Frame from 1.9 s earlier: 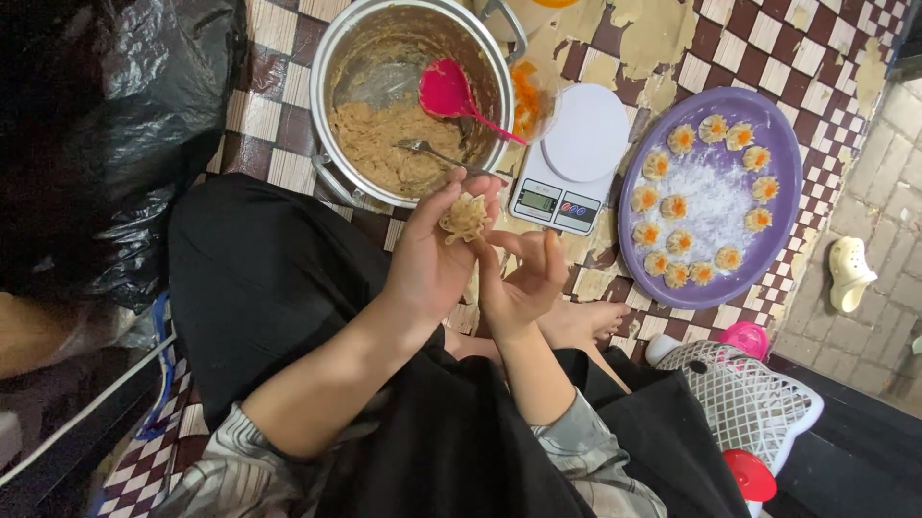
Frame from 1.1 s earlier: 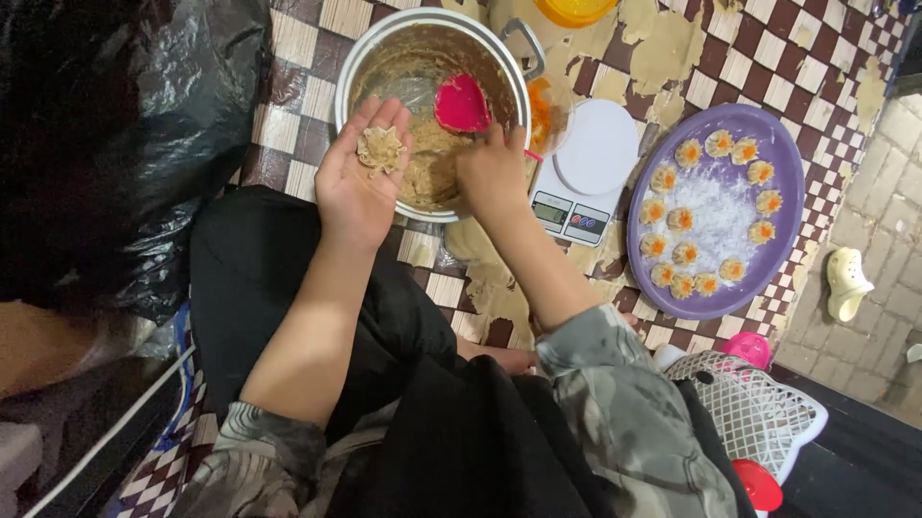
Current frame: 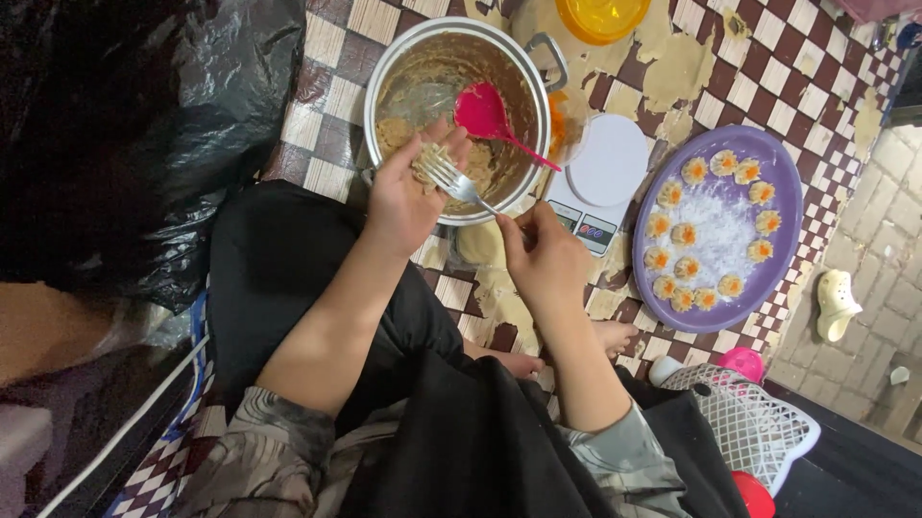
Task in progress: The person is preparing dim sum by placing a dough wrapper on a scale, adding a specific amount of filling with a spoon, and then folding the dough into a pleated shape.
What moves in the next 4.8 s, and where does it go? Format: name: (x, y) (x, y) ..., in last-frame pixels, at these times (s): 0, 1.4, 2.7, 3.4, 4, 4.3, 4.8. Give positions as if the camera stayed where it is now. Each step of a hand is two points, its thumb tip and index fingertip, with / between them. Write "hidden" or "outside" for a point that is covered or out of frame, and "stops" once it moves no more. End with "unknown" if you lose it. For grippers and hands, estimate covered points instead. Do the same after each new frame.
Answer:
pleated dim sum dumpling: (431, 165) (442, 162) (450, 172) (450, 178) (449, 174) (455, 163) (441, 164)
metal fork: (470, 194) (484, 187) (481, 189) (481, 181) (493, 187) (479, 191) (470, 194)
left hand: (412, 135)/(438, 118) (416, 140)/(448, 121) (418, 140)/(457, 127) (426, 143)/(458, 133) (427, 140)/(458, 131) (405, 135)/(454, 123) (419, 138)/(453, 118)
right hand: (497, 218)/(520, 233) (521, 221)/(532, 236) (512, 222)/(522, 238) (515, 214)/(523, 233) (522, 227)/(527, 241) (512, 224)/(526, 238) (502, 238)/(507, 255)

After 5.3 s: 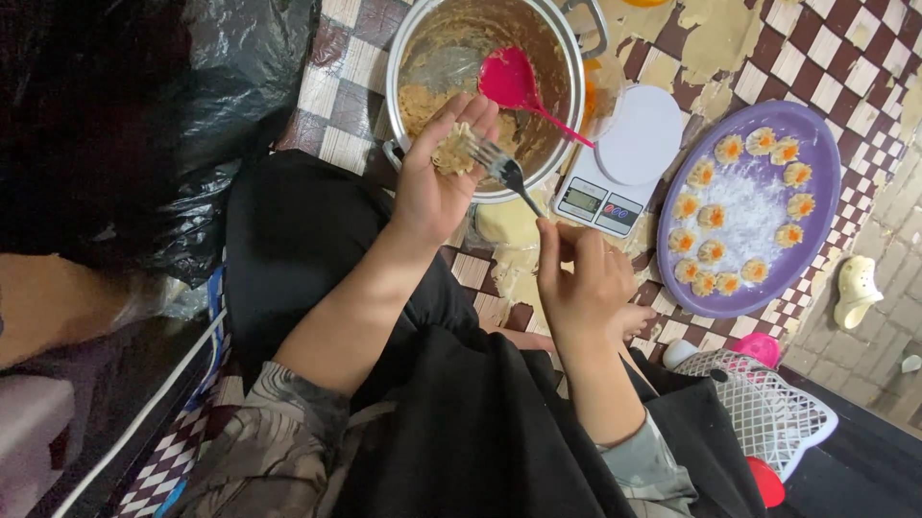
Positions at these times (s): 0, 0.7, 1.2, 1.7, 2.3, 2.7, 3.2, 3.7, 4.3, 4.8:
pleated dim sum dumpling: (454, 150) (474, 159) (459, 150) (473, 155) (500, 155) (503, 159) (488, 164) (474, 150) (472, 139) (469, 142)
metal fork: (511, 176) (514, 167) (553, 138) hidden hidden hidden (520, 187) stops
left hand: (446, 123)/(465, 98) (450, 120)/(492, 105) (431, 117)/(476, 104) (444, 126)/(485, 91) (470, 133)/(500, 113) (472, 145)/(500, 116) (452, 143)/(483, 127) (430, 133)/(476, 118) (425, 117)/(473, 103) (418, 118)/(466, 106)
right hand: (549, 218)/(564, 236) (552, 204)/(567, 218) (585, 185)/(601, 203) (487, 195)/(507, 168) (545, 172)/(554, 166) (504, 179)/(516, 176) (555, 195)/(559, 196) (590, 151)/(591, 141) (568, 104)/(568, 109) (610, 107)/(610, 102)

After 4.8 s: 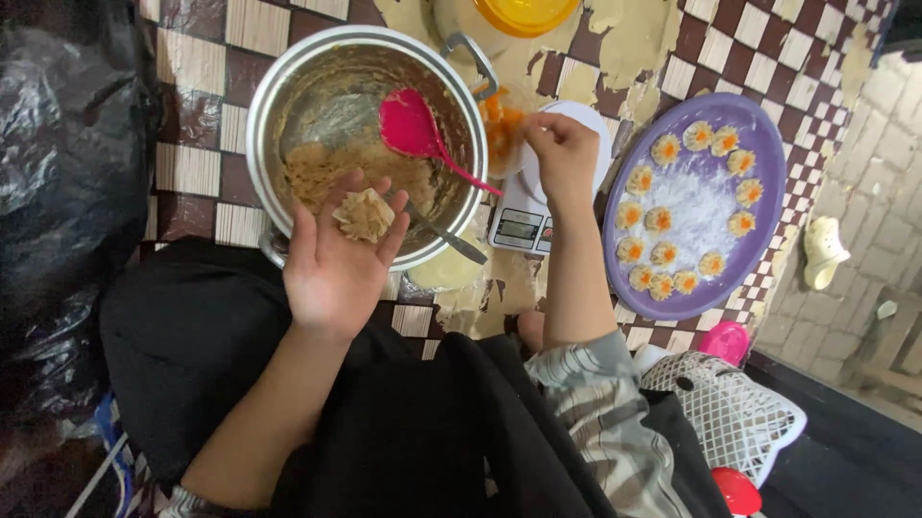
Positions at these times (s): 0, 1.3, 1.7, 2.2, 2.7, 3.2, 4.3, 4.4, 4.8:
pleated dim sum dumpling: (363, 214) (388, 224) (393, 224) (388, 225) (392, 224) (393, 233) (392, 240) (394, 238) (410, 243)
left hand: (293, 207)/(354, 173) (322, 207)/(383, 177) (321, 207)/(381, 178) (315, 208)/(379, 179) (317, 209)/(383, 181) (326, 203)/(389, 187) (340, 209)/(399, 190) (331, 209)/(396, 183) (326, 217)/(401, 184)
right hand: (526, 129)/(526, 122) (391, 247)/(385, 240) (388, 261)/(378, 250) (395, 260)/(382, 245) (392, 268)/(371, 251) (427, 246)/(410, 230) (427, 240)/(428, 224) (407, 263)/(431, 211) (382, 271)/(417, 203)

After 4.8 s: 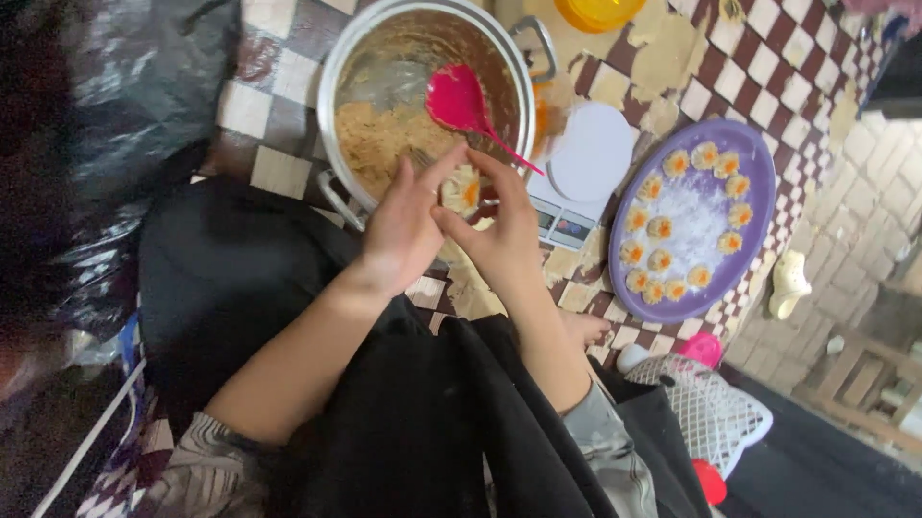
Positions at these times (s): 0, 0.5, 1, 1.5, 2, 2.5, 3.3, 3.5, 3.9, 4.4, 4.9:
pleated dim sum dumpling: (461, 190) (477, 191) (722, 195) (678, 196) stops
metal fork: (421, 158) (421, 158) (421, 158) (421, 158) (421, 158) (421, 158) (421, 158) (437, 171) (469, 195) (483, 158) (460, 180)
round dough wrapper: hidden hidden hidden hidden hidden hidden (564, 186) (452, 207) (293, 152) (312, 157) (311, 155)
left hand: (394, 151)/(456, 137) (409, 185)/(455, 144) (350, 183)/(389, 138) (339, 201)/(359, 149) (349, 160)/(398, 114) (357, 164)/(405, 107) (409, 144)/(468, 136) (402, 144)/(472, 141) (241, 139)/(275, 79) (261, 147)/(298, 95) (258, 142)/(298, 92)
right hand: (432, 213)/(473, 152) (461, 214)/(481, 165) (709, 196)/(723, 189) (687, 229)/(690, 189) (607, 235)/(601, 223) (491, 223)/(492, 224) (581, 221)/(587, 219) (472, 261)/(481, 247) (489, 221)/(516, 201) (507, 160)/(516, 147) (486, 190)/(481, 184)

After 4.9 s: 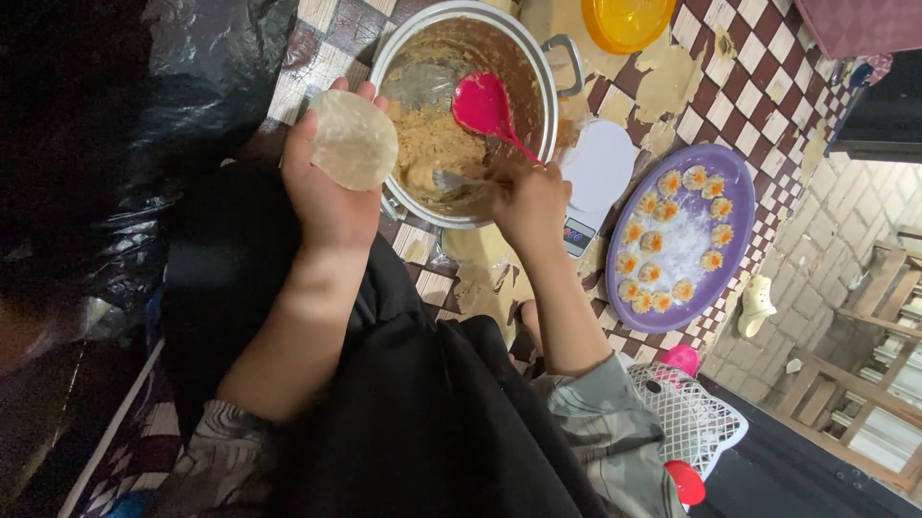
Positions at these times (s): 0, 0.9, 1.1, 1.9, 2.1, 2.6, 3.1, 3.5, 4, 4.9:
metal fork: (470, 181) (496, 178) (496, 179) (490, 185) (479, 184) (497, 188) (514, 175) (453, 168) (459, 169) (494, 178)
round dough wrapper: (351, 140) (451, 151) (453, 145) (455, 155) (449, 154) (426, 125) (398, 104) (364, 96) (357, 91) (448, 143)
left hand: (311, 120)/(342, 82) (405, 124)/(450, 111) (403, 128)/(443, 117) (415, 132)/(445, 127) (409, 131)/(439, 127) (388, 120)/(417, 100) (343, 96)/(384, 78) (300, 85)/(329, 62) (301, 77)/(325, 54) (413, 116)/(438, 112)
right hand: (499, 189)/(493, 184) (517, 211)/(518, 210) (513, 220)/(510, 216) (495, 226)/(504, 217) (489, 226)/(499, 221) (524, 238)/(530, 232) (550, 212)/(550, 210) (487, 174)/(484, 177) (486, 185)/(493, 193) (515, 217)/(512, 206)

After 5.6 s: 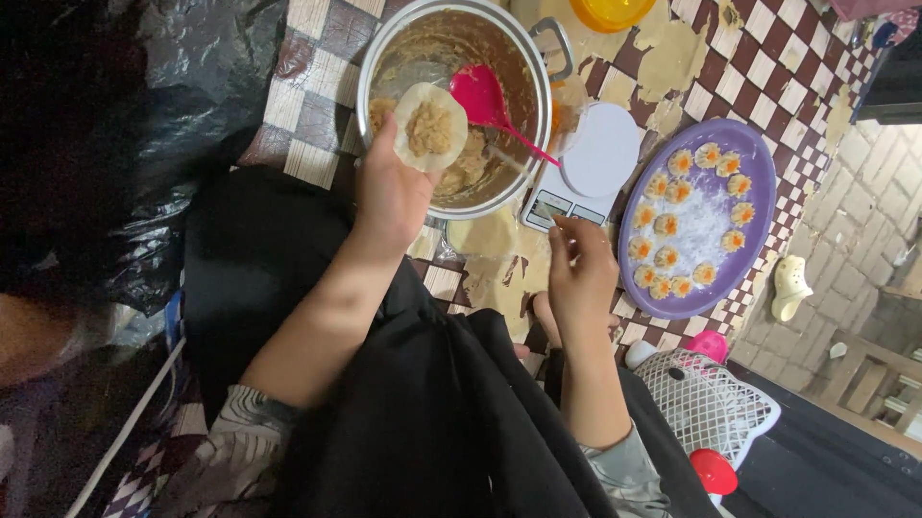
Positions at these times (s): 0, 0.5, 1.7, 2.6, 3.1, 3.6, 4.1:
metal fork: (524, 176) (487, 213) (487, 213) (487, 213) (478, 222) (609, 246) (764, 211)
round dough wrapper: (429, 128) (500, 187) (574, 181) stops
left hand: (385, 109)/(416, 95) (459, 156)/(482, 145) (599, 202)/(568, 195) (272, 288)/(337, 252) (263, 269)/(338, 244) (257, 256)/(332, 232) (294, 258)/(361, 230)
right hand: (552, 231)/(553, 223) (565, 252)/(577, 239) (709, 281)/(717, 273) (572, 280)/(579, 265) (507, 215)/(509, 205) (632, 240)/(632, 229) (767, 205)/(777, 189)

